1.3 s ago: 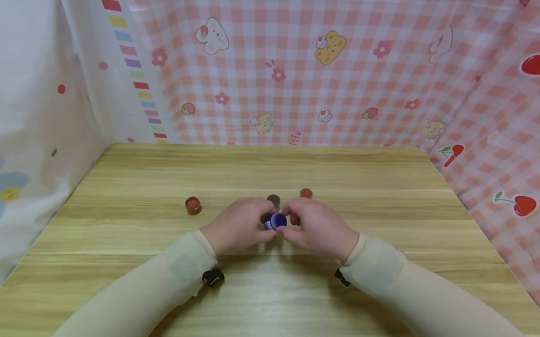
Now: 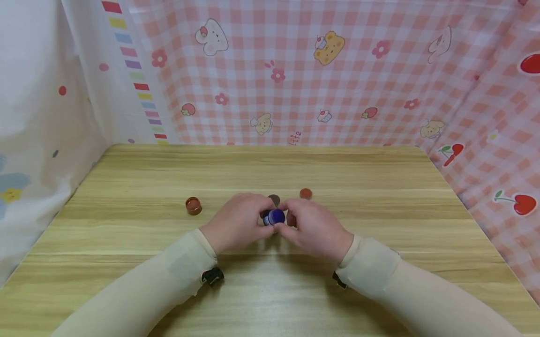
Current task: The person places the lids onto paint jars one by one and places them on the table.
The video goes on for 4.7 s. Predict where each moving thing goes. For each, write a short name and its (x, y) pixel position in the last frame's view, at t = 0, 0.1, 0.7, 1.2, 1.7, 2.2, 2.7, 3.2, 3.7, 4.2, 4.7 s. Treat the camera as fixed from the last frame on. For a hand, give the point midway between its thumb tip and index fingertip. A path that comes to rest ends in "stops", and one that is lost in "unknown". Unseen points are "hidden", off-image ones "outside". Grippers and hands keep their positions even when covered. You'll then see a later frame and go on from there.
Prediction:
blue paint jar with lid: (274, 218) (272, 214) (249, 197) (244, 197) stops
left hand: (273, 221) (273, 218) (254, 201) (248, 199) (247, 201) (247, 202) (243, 174) (235, 171) (228, 171) (221, 172) (212, 181)
right hand: (275, 219) (275, 215) (296, 197) (328, 184) (338, 181) (338, 183) (339, 182) (335, 183) (321, 183) (302, 190) (303, 197)

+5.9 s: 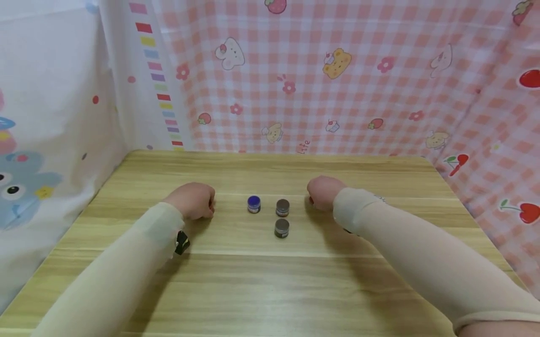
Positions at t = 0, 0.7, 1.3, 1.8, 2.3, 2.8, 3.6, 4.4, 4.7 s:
red paint jar: (211, 204) (211, 204) (211, 203) (210, 203) (210, 203) (207, 201) (242, 191) (266, 199) (268, 200)
red jar lid: (310, 199) hidden hidden hidden hidden hidden (294, 178) (275, 197) (275, 199)
left hand: (211, 210) (210, 210) (211, 211) (211, 211) (212, 211) (212, 208) (249, 197) (271, 206) (272, 207)
right hand: (310, 198) (310, 197) (310, 198) (311, 198) (311, 198) (312, 199) (287, 184) (271, 200) (272, 202)

